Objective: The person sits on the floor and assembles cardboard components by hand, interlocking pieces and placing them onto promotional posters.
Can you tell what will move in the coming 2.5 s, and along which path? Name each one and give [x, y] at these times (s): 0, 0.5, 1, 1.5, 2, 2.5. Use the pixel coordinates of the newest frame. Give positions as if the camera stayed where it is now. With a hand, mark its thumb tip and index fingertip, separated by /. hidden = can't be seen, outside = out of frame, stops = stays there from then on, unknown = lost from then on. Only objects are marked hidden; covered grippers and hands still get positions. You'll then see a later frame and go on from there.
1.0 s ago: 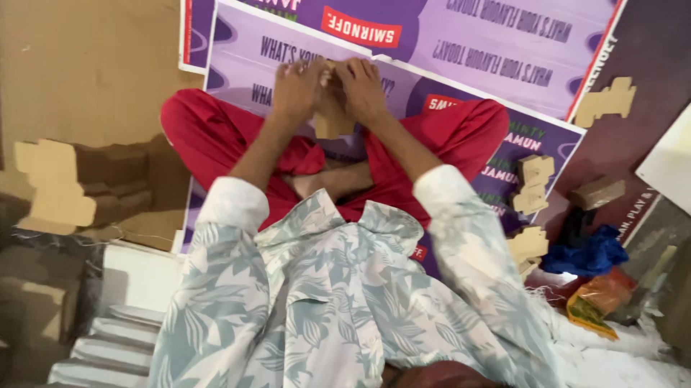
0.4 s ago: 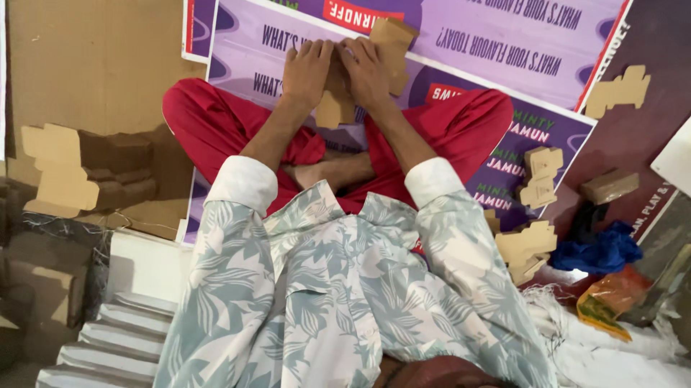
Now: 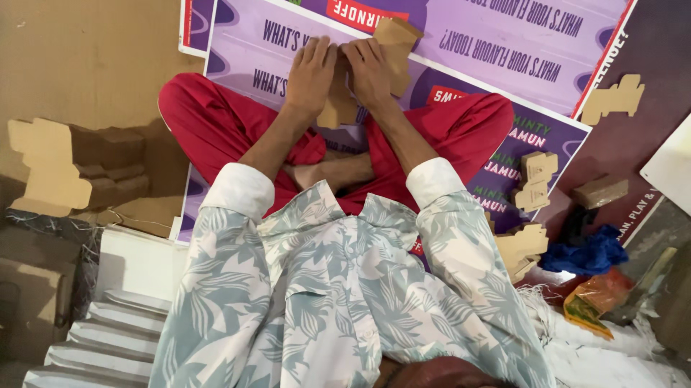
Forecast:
brown die-cut cardboard piece: [339, 92] [338, 88] [411, 40] [411, 40] hidden hidden
brown die-cut cardboard piece: hidden hidden [337, 90] [336, 85] [416, 37] [410, 46]
left hand: [324, 71]/[330, 40] [327, 69]/[326, 55] [324, 64]/[333, 39] [320, 71]/[328, 47] [326, 70]/[331, 36] [327, 79]/[332, 52]
right hand: [347, 60]/[340, 45] [341, 64]/[335, 48] [349, 47]/[347, 29] [340, 73]/[334, 56] [364, 37]/[360, 22] [341, 75]/[335, 60]

